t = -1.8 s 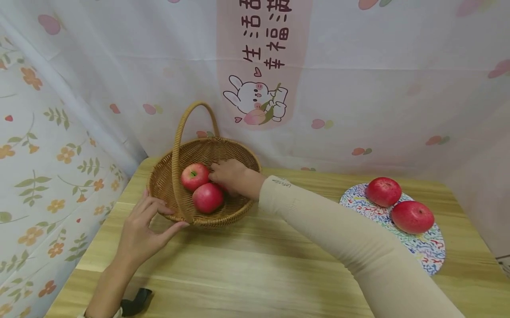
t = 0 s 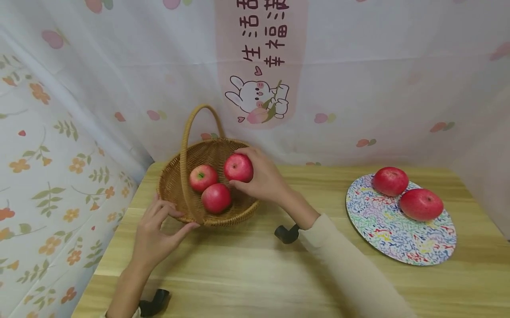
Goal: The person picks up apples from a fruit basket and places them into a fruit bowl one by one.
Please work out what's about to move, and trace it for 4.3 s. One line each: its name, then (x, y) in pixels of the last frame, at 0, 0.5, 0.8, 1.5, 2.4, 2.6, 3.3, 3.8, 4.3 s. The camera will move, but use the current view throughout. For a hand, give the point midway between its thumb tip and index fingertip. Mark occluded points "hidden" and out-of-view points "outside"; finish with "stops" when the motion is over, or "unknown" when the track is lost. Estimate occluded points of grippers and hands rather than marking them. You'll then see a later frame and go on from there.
deep red apple: (238, 169) (259, 166) (278, 168) (312, 172) (367, 185) (372, 190) (370, 194) stops
right hand: (235, 169) (256, 165) (276, 167) (314, 170) (370, 179) (376, 183) (375, 189) stops

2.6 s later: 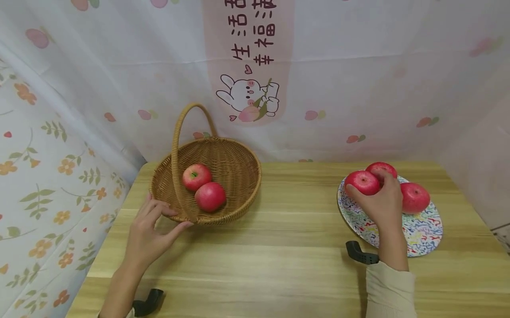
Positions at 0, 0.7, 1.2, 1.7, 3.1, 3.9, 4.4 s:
right hand: (366, 179) (365, 185) (365, 185) (365, 185) (361, 173) (323, 172) (295, 166)

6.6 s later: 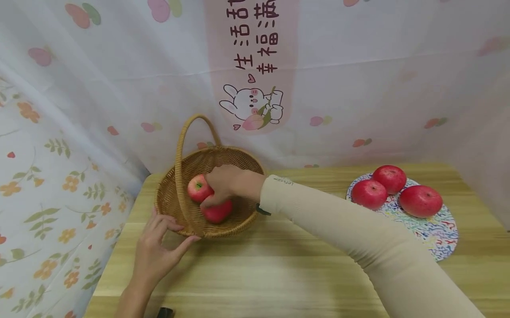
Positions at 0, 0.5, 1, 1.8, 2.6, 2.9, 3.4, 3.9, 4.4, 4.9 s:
large red apple with pale top: (217, 209) (216, 209) (215, 208) (224, 206) (223, 193) (224, 189) (238, 184) (279, 184) (290, 182) (308, 178)
right hand: (210, 200) (210, 204) (210, 205) (223, 206) (224, 195) (224, 189) (239, 183) (279, 184) (291, 181) (311, 176)

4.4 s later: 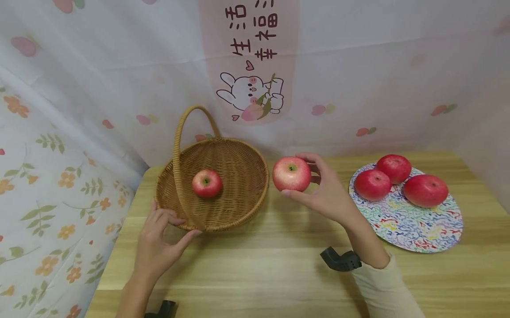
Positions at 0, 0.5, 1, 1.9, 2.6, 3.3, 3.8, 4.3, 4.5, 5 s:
large red apple with pale top: (292, 175) (310, 171) (336, 168) (374, 168) (410, 178) (409, 192) (409, 193) (407, 198) stops
right hand: (293, 174) (314, 168) (339, 166) (378, 164) (415, 176) (411, 190) (409, 192) stops

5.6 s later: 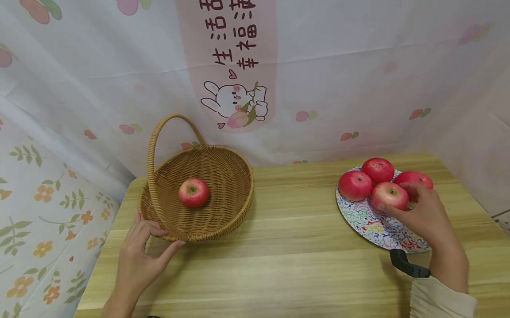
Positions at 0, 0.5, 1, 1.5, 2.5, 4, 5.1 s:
right hand: (395, 197) (396, 196) (402, 185) (393, 177) (328, 170) (233, 149) (188, 170)

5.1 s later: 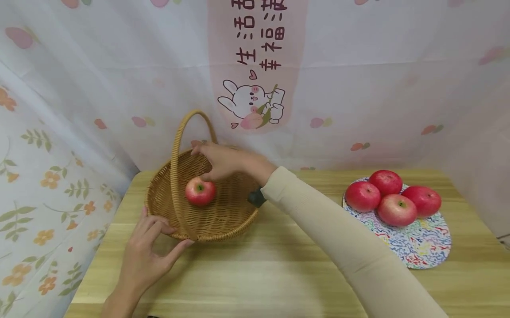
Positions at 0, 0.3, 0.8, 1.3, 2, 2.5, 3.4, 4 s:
small red-yellow apple with green stem: (200, 191) (200, 191) (197, 191) (196, 191) (197, 181) (223, 168) (272, 173) (306, 183)
right hand: (198, 168) (198, 180) (198, 192) (196, 194) (197, 182) (219, 171) (272, 172) (309, 181)

